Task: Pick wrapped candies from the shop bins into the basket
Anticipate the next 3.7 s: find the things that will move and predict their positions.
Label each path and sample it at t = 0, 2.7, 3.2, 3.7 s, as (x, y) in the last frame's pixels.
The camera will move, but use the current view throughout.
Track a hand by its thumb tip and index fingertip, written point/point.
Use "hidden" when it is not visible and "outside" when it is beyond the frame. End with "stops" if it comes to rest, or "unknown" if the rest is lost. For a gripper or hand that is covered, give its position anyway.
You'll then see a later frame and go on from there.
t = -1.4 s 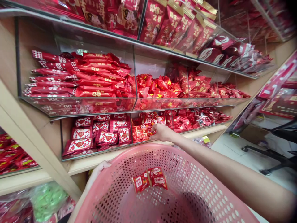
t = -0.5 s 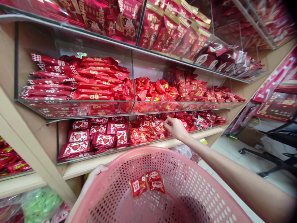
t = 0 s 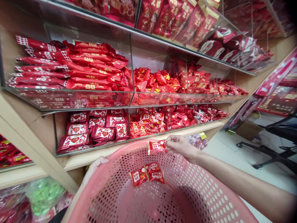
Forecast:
red wrapped candy with white label: (157, 147) (146, 162) stops
right hand: (164, 145)/(168, 144) (157, 118)/(157, 112) (158, 118)/(159, 113) (169, 125)/(168, 120)

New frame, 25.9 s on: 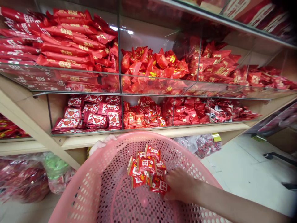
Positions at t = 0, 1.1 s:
right hand: (167, 201)/(168, 187) (157, 120)/(160, 116)

